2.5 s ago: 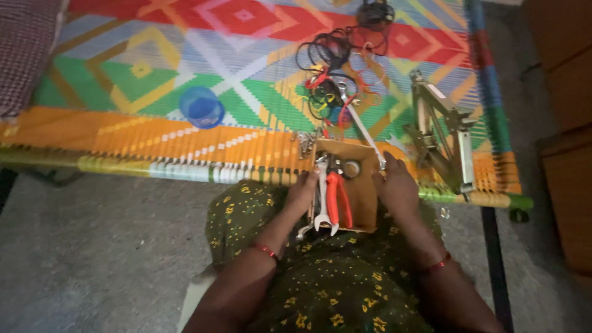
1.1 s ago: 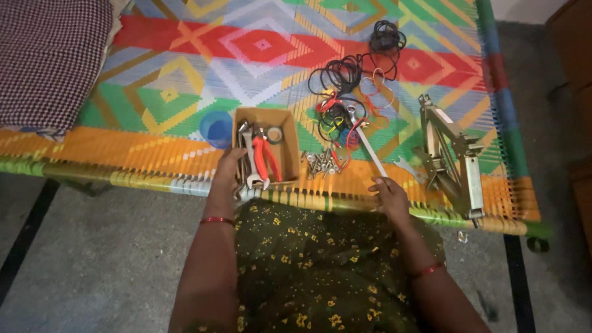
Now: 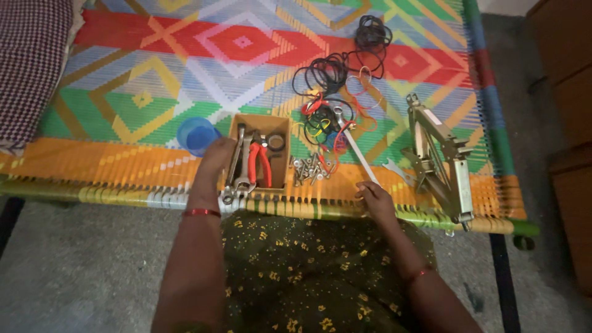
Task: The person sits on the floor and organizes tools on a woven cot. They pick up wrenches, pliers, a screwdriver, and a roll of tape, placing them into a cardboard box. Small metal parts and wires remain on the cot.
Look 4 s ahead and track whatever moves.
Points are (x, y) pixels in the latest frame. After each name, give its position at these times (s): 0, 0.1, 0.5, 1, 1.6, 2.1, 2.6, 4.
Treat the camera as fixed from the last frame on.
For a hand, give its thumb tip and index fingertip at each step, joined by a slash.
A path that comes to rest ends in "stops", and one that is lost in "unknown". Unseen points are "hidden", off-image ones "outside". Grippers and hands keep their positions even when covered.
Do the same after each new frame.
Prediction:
long silver ring wrench: (358, 153) (358, 153) (358, 153) (358, 153) (358, 153) (358, 153) (367, 155) (379, 154)
thin red wire: (339, 139) (339, 139) (339, 139) (354, 127) (390, 121) (383, 130) stops
small round blue lid: (336, 142) (336, 142) (336, 142) (336, 142) (336, 142) (336, 142) (336, 142) (354, 142)
left hand: (233, 139)/(229, 138) (235, 135)/(226, 128) (322, 168)/(323, 161) (308, 169)/(294, 149) (303, 169)/(293, 149) (306, 171)/(294, 152) (309, 170)/(294, 152) (310, 169)/(298, 149)
right hand: (362, 188)/(359, 186) (360, 188)/(357, 185) (349, 172)/(348, 162) (358, 147)/(357, 139) (387, 152)/(392, 141) (360, 157)/(356, 143) (370, 164)/(365, 150) (356, 159)/(353, 148)

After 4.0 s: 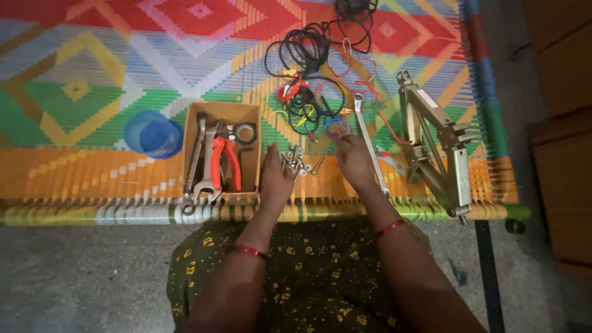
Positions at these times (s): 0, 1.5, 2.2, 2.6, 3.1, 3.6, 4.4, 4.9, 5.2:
long silver ring wrench: (371, 148) (371, 148) (365, 144) (359, 154) (313, 175) (301, 168) (246, 150) (188, 154) (192, 156)
left hand: (288, 166)/(273, 142) (295, 162)/(294, 148) (294, 164)/(295, 153) (295, 165)/(295, 152) (297, 163)/(299, 158) (304, 164)/(305, 158) (254, 157)/(255, 158) (190, 139)/(195, 136) (193, 140)/(198, 137)
right hand: (342, 151)/(337, 138) (357, 136)/(357, 119) (366, 148)/(366, 142) (359, 154)/(359, 146) (313, 166)/(309, 164) (303, 174)/(303, 153) (307, 168)/(295, 157) (316, 167)/(308, 156) (316, 167)/(310, 154)

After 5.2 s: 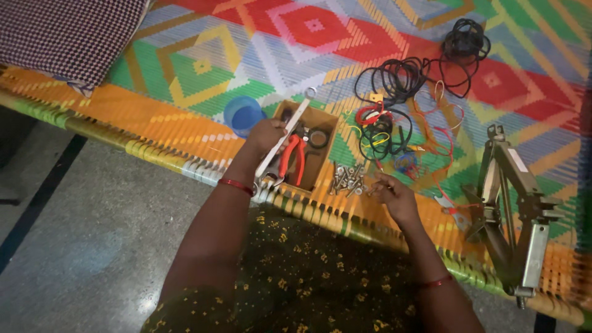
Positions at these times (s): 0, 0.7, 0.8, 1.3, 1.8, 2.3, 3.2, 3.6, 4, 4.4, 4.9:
left hand: (286, 130)/(290, 129) (273, 132)/(272, 129) (274, 122)/(269, 120) (298, 127)/(282, 86) (301, 126)/(292, 86) (299, 119)/(302, 102) (280, 146)/(277, 132) (283, 134)/(282, 132) (272, 153)/(270, 144) (274, 139)/(276, 134) (268, 151)/(265, 138)
right hand: (381, 187)/(379, 174) (378, 186)/(377, 175) (379, 186)/(377, 175) (378, 186)/(378, 177) (376, 187)/(373, 177) (378, 185)/(376, 176) (378, 191)/(375, 179) (364, 200)/(363, 192) (369, 203)/(367, 192) stops

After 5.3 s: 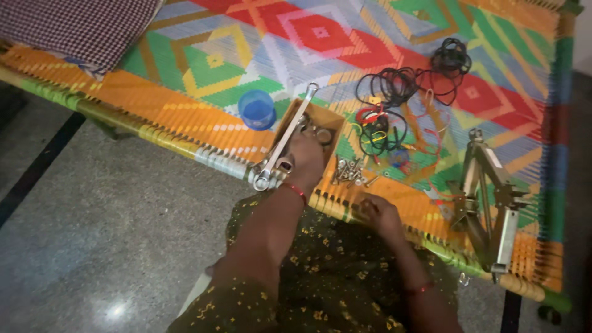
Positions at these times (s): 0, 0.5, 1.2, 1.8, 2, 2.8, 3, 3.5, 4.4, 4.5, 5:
left hand: (311, 142)/(308, 136) (307, 134)/(302, 132) (314, 148)/(315, 136) (322, 144)/(315, 151) (327, 151)/(320, 138) (314, 159)/(306, 144) (310, 155)/(305, 141) (305, 143)/(300, 139) (288, 184)/(297, 142) (304, 189)/(324, 151) (315, 190)/(334, 159)

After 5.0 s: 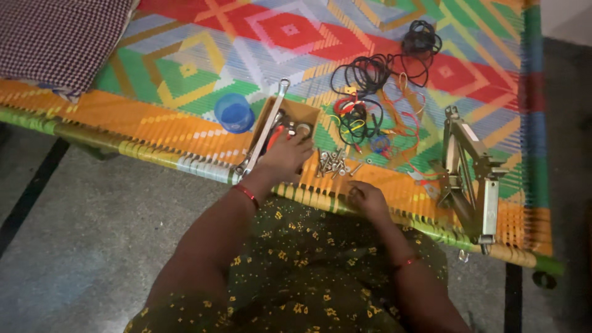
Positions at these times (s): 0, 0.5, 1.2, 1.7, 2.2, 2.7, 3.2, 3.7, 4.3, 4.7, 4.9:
red-handled pliers: (278, 139) (278, 139) (278, 139) (278, 139) (278, 139) (284, 141) (289, 143) (292, 143) (264, 139) (275, 141) (277, 141)
silver open-end wrench: (270, 144) (270, 144) (270, 144) (270, 144) (270, 144) (278, 137) (281, 146) (284, 145) hidden hidden hidden
left hand: (297, 181)/(312, 149) (302, 175)/(314, 149) (280, 161)/(252, 126) (278, 151)/(252, 116) (238, 137)/(239, 119) (248, 151)/(242, 140) (257, 160)/(237, 138) (247, 141)/(239, 132) (245, 143)/(246, 139) (251, 148)/(248, 143) (250, 147)/(246, 137)
right hand: (354, 192)/(352, 184) (350, 184)/(348, 177) (308, 113)/(310, 89) (306, 118)/(296, 108) (296, 127)/(290, 114) (275, 149)/(286, 122) (277, 144)/(289, 122) (281, 147)/(294, 124) (266, 129)/(272, 128) (281, 140)/(286, 136) (286, 148)/(292, 137)

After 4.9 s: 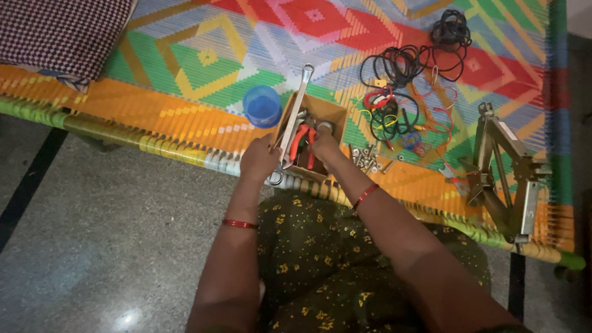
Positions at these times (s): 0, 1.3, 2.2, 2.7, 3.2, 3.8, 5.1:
cardboard box: (309, 137) (322, 142) (331, 148) (327, 145) (321, 143) (313, 133) (313, 133)
long silver ring wrench: (291, 122) (301, 125) (298, 128) (301, 132) (300, 129) (295, 122) (295, 122)
small round blue lid: (411, 140) (411, 140) (411, 140) (411, 140) (411, 140) (411, 140) (402, 153)
left hand: (279, 151)/(273, 138) (311, 134)/(314, 114) (306, 95)/(301, 76) (313, 101)/(310, 84) (314, 110)/(305, 79) (407, 165)/(412, 152) (392, 154)/(398, 147)
right hand: (311, 147)/(316, 135) (442, 172)/(438, 169) (325, 200)/(348, 151) (329, 187)/(355, 149) (378, 195)/(397, 161) (412, 163)/(423, 150) (415, 149)/(420, 141)

